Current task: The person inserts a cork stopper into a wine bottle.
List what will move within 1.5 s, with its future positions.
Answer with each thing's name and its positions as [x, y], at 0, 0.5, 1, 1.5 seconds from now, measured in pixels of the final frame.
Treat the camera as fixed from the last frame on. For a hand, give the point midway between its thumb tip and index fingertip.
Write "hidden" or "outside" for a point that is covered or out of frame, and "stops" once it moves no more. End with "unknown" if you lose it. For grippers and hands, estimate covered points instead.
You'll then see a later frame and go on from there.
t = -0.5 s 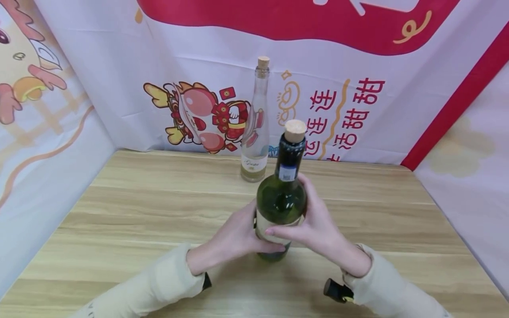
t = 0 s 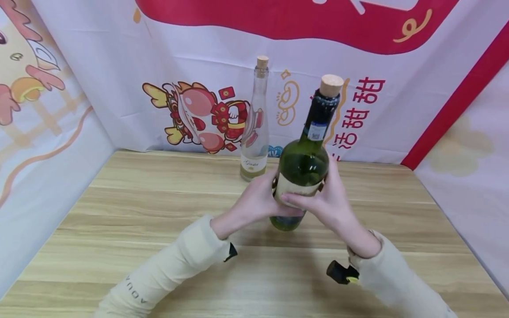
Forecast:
dark green corked wine bottle: [303, 166] [306, 132] [302, 122] [297, 128]
left hand: [295, 190] [299, 160] [296, 143] [289, 145]
right hand: [293, 171] [296, 139] [293, 126] [289, 130]

